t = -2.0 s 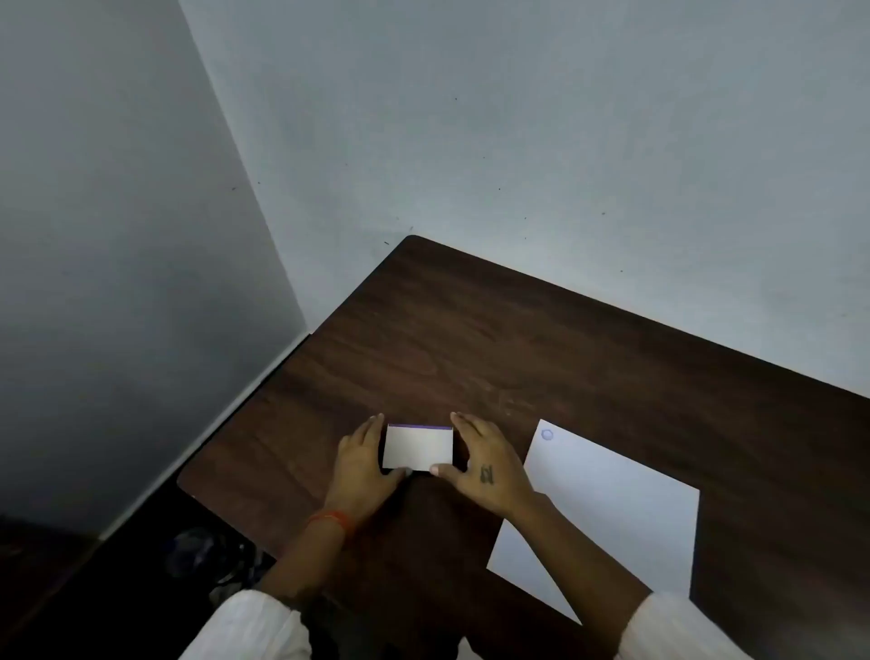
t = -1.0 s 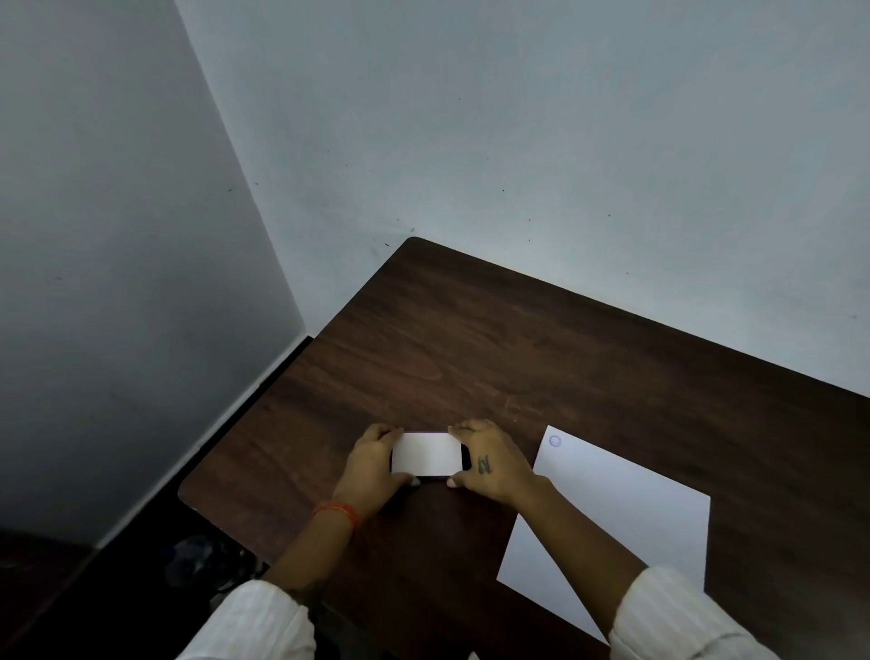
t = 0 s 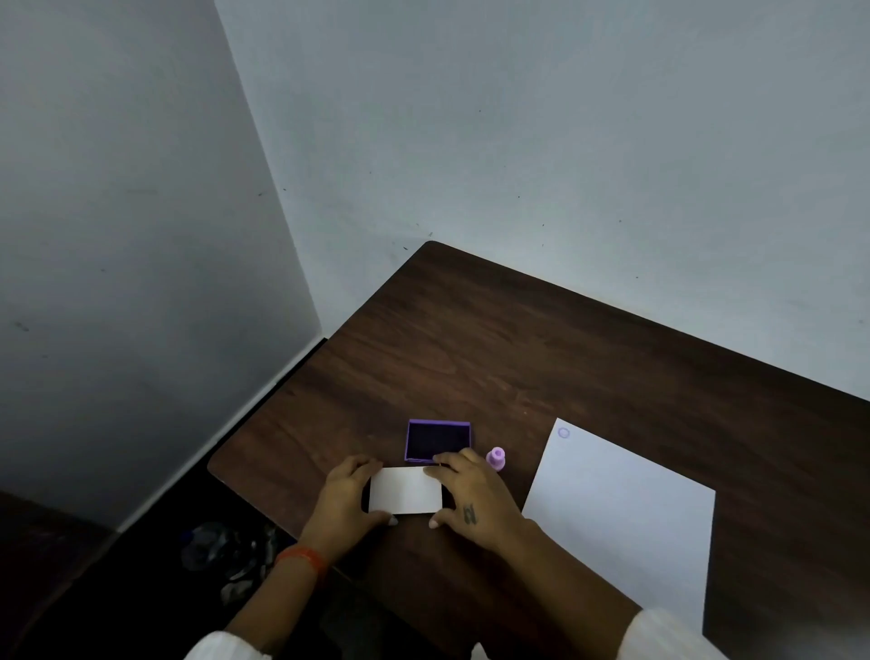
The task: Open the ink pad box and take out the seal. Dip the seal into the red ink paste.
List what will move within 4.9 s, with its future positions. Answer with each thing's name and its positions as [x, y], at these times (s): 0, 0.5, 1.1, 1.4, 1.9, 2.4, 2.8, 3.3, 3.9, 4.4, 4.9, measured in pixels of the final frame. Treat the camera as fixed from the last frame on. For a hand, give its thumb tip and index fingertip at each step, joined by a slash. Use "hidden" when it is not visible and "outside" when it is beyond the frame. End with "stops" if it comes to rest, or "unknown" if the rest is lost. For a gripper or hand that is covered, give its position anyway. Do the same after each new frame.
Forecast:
small lilac seal stamp: [496, 457] [496, 457] [497, 454] [499, 451] [507, 451] [525, 449] [518, 439] [466, 424] [455, 441] [459, 432] [448, 440]
round lilac seal cap: hidden hidden hidden [484, 451] [484, 454] [494, 495] stops
left hand: [398, 514]/[380, 455] [424, 488]/[409, 429] [474, 474]/[471, 435] [489, 458]/[488, 438] [491, 460]/[494, 444] [501, 488]/[501, 476] [474, 473]/[479, 445] [426, 453]/[415, 403] [447, 452]/[435, 408] stops
right hand: [429, 512]/[424, 457] [480, 457]/[488, 419] [495, 449]/[488, 457] [489, 454]/[489, 441] [502, 448]/[499, 439] [530, 456]/[518, 447] [522, 448]/[513, 431] [458, 426]/[460, 414] [462, 440]/[453, 419] [465, 421]/[462, 424] [452, 437]/[444, 419]

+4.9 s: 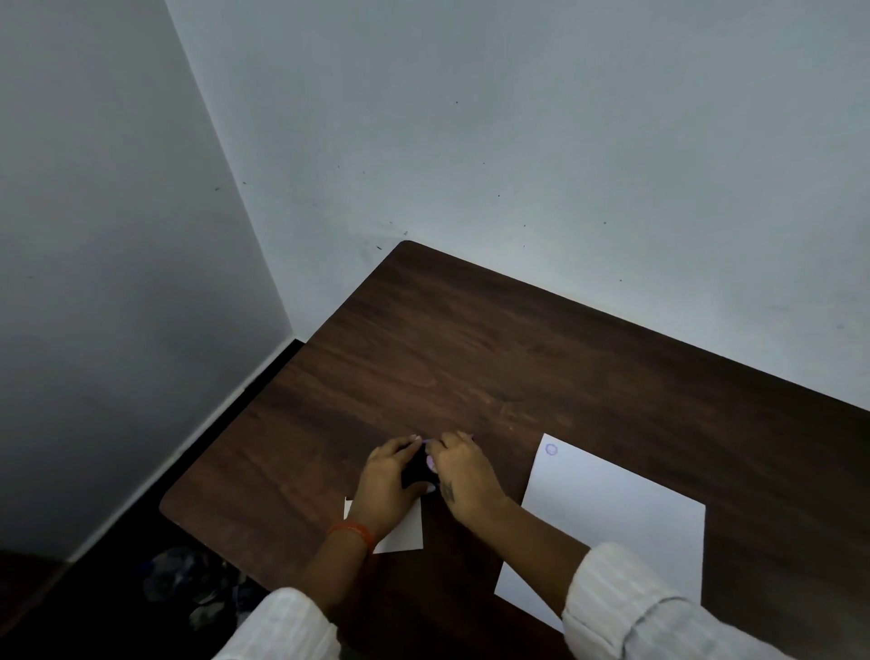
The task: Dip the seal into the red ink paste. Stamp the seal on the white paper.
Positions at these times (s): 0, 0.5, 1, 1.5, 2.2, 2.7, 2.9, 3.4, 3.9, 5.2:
purple ink pad box: [417, 465] [425, 464] [429, 461] [462, 458] [442, 455] stops
small lilac seal stamp: [431, 461] [444, 460] [450, 449] [587, 482] [619, 460] [573, 454] [572, 455] [567, 455] [566, 453] [564, 530]
left hand: [430, 479]/[419, 430] [430, 480]/[417, 430] [430, 481]/[419, 429] [478, 474]/[468, 419] [545, 493]/[550, 428] [546, 492]/[546, 426] [545, 493]/[547, 428] [544, 494]/[548, 428] [545, 494]/[547, 428] [484, 543]/[481, 490]
right hand: [435, 460]/[427, 440] [450, 461]/[444, 443] [450, 446]/[447, 448] [586, 489]/[566, 474] [609, 456]/[613, 454] [564, 453]/[577, 447] [564, 455]/[574, 446] [561, 456]/[570, 442] [559, 455]/[568, 440] [563, 532]/[550, 525]

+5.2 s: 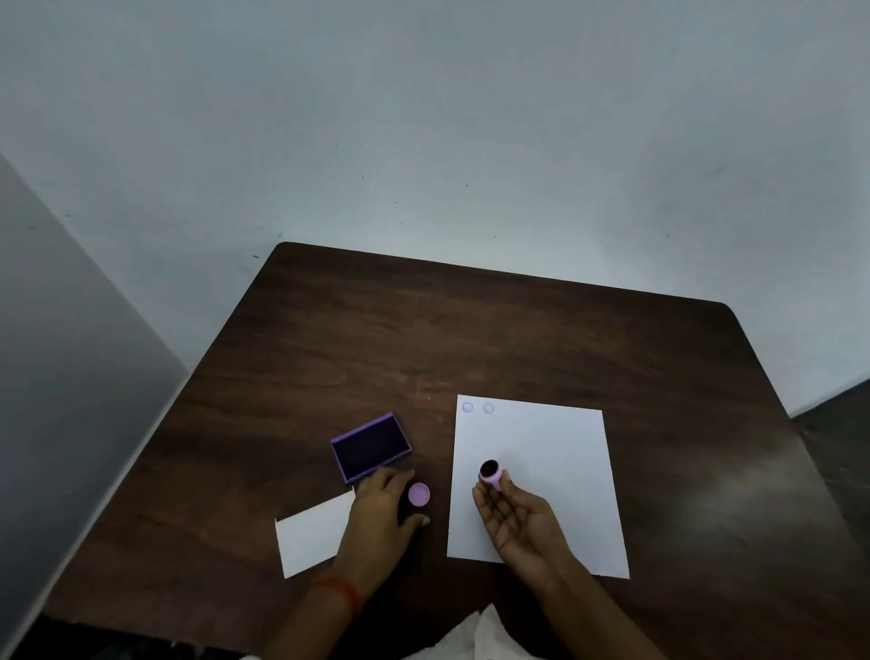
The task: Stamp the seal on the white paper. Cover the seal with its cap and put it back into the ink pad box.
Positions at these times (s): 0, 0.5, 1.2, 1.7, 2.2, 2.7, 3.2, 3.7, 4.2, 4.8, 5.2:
white ink pad cover: [314, 533] [314, 533] [314, 533] [314, 533] [314, 533] [314, 533] [314, 533] [327, 530] [328, 512] [375, 446] [376, 451]
small lilac seal stamp: [492, 474] [472, 472] [446, 475] [449, 476] [448, 486] [443, 463] [431, 467] [430, 469] [430, 469] hidden hidden
round lilac seal cap: [419, 494] [429, 482] [428, 478] [430, 481] [428, 491] [430, 467] hidden hidden hidden hidden hidden
left hand: [427, 513]/[414, 465] [435, 488]/[432, 466] [440, 486]/[441, 467] [441, 487]/[441, 469] [437, 498]/[440, 478] [420, 500]/[409, 453] [388, 509]/[377, 465] [300, 522]/[278, 496] [308, 515]/[281, 498] [352, 456]/[335, 441] [352, 459]/[334, 444]
right hand: [493, 476]/[480, 474] [473, 470]/[465, 465] [433, 467]/[437, 464] [436, 473]/[440, 472] [429, 486]/[433, 477] [430, 460]/[435, 460] [428, 454]/[433, 468] [353, 511]/[354, 485] [349, 510]/[354, 469] [386, 439]/[397, 410] [388, 443]/[400, 415]

